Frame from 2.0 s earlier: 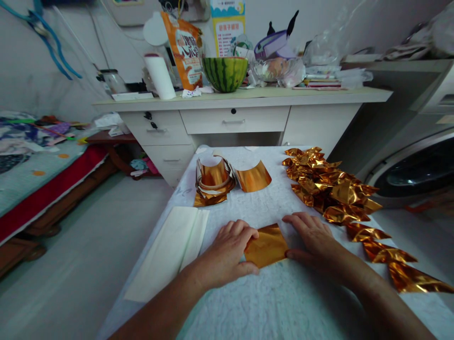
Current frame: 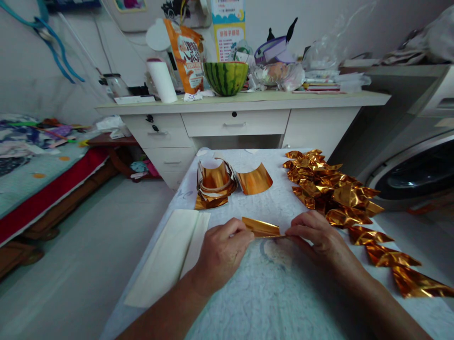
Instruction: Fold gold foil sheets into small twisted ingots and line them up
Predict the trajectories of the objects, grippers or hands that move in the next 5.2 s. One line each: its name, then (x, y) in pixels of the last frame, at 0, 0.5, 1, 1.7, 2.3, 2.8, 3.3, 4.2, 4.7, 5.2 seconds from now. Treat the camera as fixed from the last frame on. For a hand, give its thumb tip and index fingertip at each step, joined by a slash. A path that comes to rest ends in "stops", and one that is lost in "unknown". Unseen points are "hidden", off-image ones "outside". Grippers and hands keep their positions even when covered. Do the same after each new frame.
left hand: (248, 236)/(252, 242) (250, 238)/(249, 248) (251, 249)/(257, 253) (251, 251)/(253, 259) (249, 243)/(251, 250) (249, 240)/(248, 247) (248, 241)/(245, 247) (247, 240)/(245, 246) (246, 240)/(245, 246) (245, 243)/(251, 245)
right hand: (290, 232)/(285, 238) (280, 242)/(276, 244) (282, 240)/(273, 242) (280, 246)/(274, 247) (279, 239)/(278, 248) (278, 236)/(279, 245) (278, 236)/(280, 244) (278, 236)/(280, 244) (279, 237)/(281, 243) (278, 240)/(270, 247)

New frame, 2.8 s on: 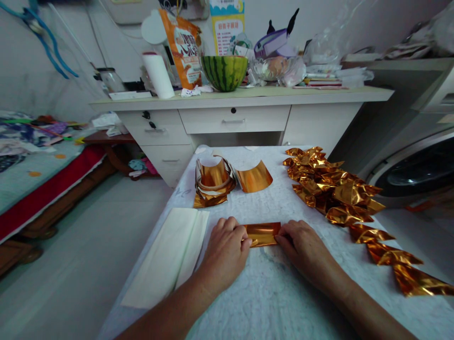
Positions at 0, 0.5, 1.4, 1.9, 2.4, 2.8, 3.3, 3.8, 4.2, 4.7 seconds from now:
left hand: (249, 238)/(247, 246) (247, 239)/(244, 246) (247, 239)/(245, 245) (245, 239)/(245, 244) (244, 242)/(250, 244) (249, 242)/(249, 245) (248, 244)/(249, 245) (238, 247)/(247, 247) (242, 246)/(248, 248) (246, 243)/(245, 224)
right hand: (278, 235)/(279, 243) (277, 235)/(280, 242) (278, 235)/(280, 242) (279, 236)/(281, 242) (278, 239)/(270, 246) (258, 240)/(266, 240) (269, 237)/(271, 235) (288, 237)/(282, 225) (280, 236)/(280, 225) (282, 236)/(281, 241)

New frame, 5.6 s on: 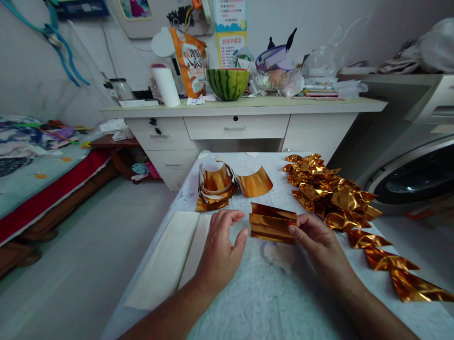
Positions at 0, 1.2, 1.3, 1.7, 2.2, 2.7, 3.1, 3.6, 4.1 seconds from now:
gold foil sheet with white back: (273, 224) (269, 228) (269, 229) (265, 235) (262, 246) (264, 248) (263, 248) (263, 246) (263, 241)
left hand: (244, 231)/(245, 218) (254, 230)/(254, 236) (254, 231)/(254, 237) (250, 230)/(247, 224) (245, 245)/(251, 246) (249, 247)/(261, 251) (253, 253)/(261, 252) (268, 263)/(266, 249) (252, 245)/(254, 252)
right hand: (289, 225)/(292, 231) (287, 226)/(295, 214) (287, 225)/(288, 218) (280, 229)/(285, 226) (279, 238)/(275, 241) (294, 255)/(273, 242) (288, 268)/(271, 254) (280, 255)/(272, 258) (276, 244)/(274, 248)

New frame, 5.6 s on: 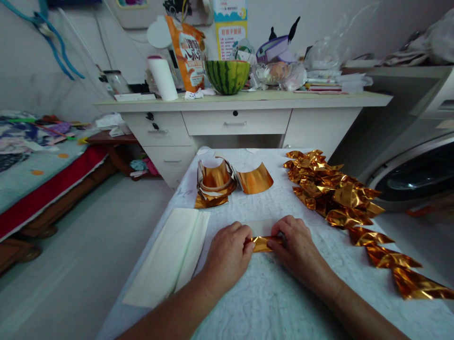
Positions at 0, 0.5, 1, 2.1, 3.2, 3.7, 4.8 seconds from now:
left hand: (249, 243)/(251, 244) (247, 243)/(240, 233) (241, 241)/(238, 232) (241, 238)/(240, 240) (241, 238)/(239, 240) (239, 238)/(239, 239) (240, 231)/(247, 240)

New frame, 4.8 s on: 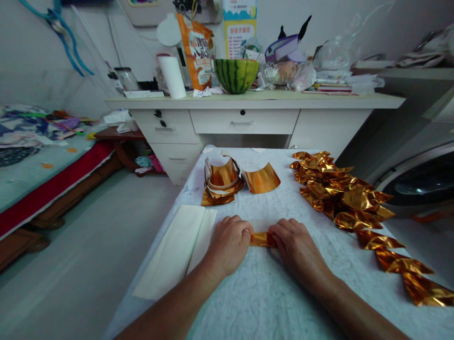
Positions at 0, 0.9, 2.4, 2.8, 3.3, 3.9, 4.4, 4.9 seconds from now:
gold foil sheet with white back: (262, 236) (259, 238) (263, 236) (260, 237) (263, 236) (267, 234) (263, 244) (265, 245)
left hand: (247, 230)/(254, 239) (246, 244)/(252, 237) (255, 242)/(252, 238) (249, 244)/(252, 237) (255, 250)/(253, 240) (260, 236)/(262, 240) (254, 236)/(257, 242) (265, 255)/(266, 253)
right hand: (274, 233)/(268, 241) (263, 240)/(268, 237) (278, 239)/(274, 243) (273, 245)/(268, 243) (283, 245)/(274, 244) (278, 242)/(278, 243) (275, 251)/(272, 259) (275, 255)/(271, 258)

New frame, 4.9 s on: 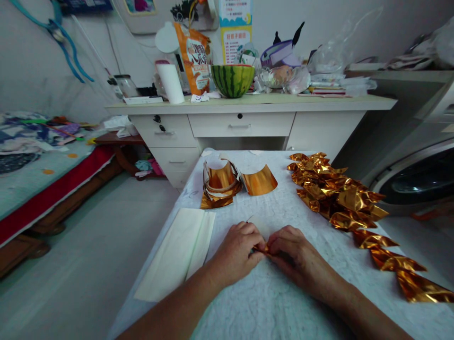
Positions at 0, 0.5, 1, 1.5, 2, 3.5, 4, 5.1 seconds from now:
left hand: (263, 256)/(264, 254) (260, 250)/(262, 256) (259, 249)/(261, 252) (257, 249)/(258, 252) (257, 248)/(258, 243) (257, 255)/(260, 254) (254, 251)/(257, 254) (255, 249)/(255, 248)
right hand: (272, 256)/(269, 258) (273, 251)/(274, 257) (271, 247)/(275, 255) (272, 246)/(274, 253) (272, 246)/(271, 248) (271, 252)/(269, 253) (270, 250)/(271, 256) (266, 247)/(271, 248)

